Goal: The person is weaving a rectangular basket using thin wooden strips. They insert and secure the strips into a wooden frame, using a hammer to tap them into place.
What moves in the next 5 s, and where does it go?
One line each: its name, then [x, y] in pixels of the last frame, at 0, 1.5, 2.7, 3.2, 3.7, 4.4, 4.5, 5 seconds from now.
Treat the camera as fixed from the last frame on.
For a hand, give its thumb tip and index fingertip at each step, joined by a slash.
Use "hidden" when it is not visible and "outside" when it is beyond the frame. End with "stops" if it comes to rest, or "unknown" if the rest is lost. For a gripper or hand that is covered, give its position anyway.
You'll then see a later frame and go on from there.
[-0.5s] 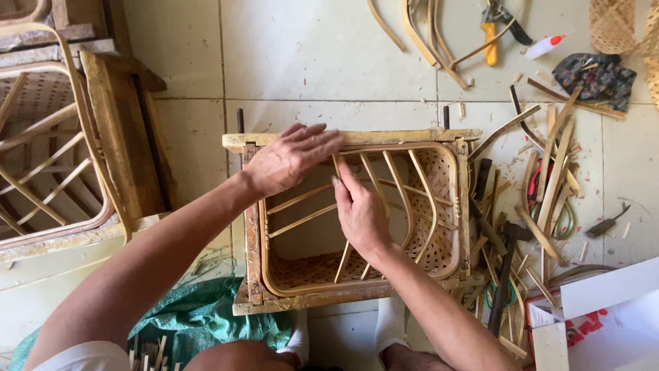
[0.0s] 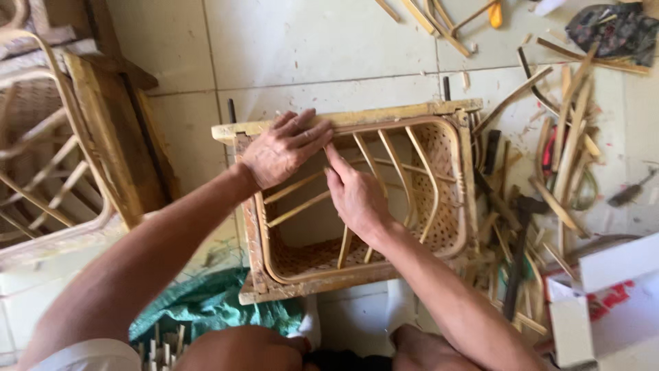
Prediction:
ball-peen hammer with dark handle: [518, 243] [510, 248] [366, 267] [350, 275] [382, 220] [318, 243] [310, 234] [320, 120]
left hand: [314, 150]/[332, 134] [285, 292]/[308, 266] [284, 290]/[307, 260] [251, 248]/[255, 229] [306, 293]/[265, 232] [296, 271]/[271, 226] [293, 268]/[271, 225] [277, 201]/[264, 181]
right hand: [329, 172]/[331, 146] [508, 231]/[520, 231] [375, 281]/[362, 260] [361, 287]/[347, 259] [384, 224]/[376, 237] [329, 252]/[322, 230] [320, 244]/[314, 223] [340, 135]/[347, 140]

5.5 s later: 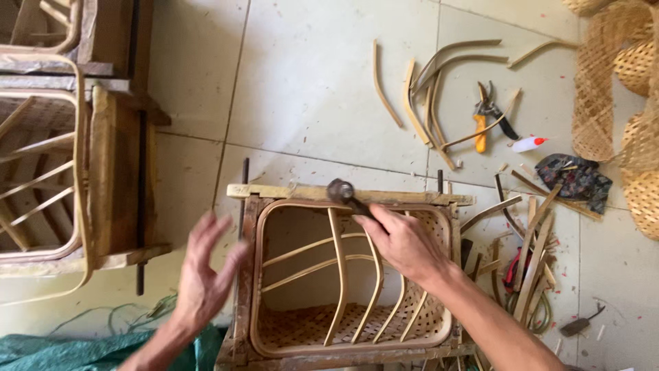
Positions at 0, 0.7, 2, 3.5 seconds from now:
ball-peen hammer with dark handle: [359, 207] [335, 218] [423, 217] [476, 290]
left hand: [246, 247]/[232, 218] [304, 157]/[290, 181] [328, 172]/[306, 205] [259, 339]/[271, 311]
right hand: [366, 224]/[364, 224] [342, 230]/[341, 220] [427, 232]/[420, 225] [475, 302]/[468, 286]

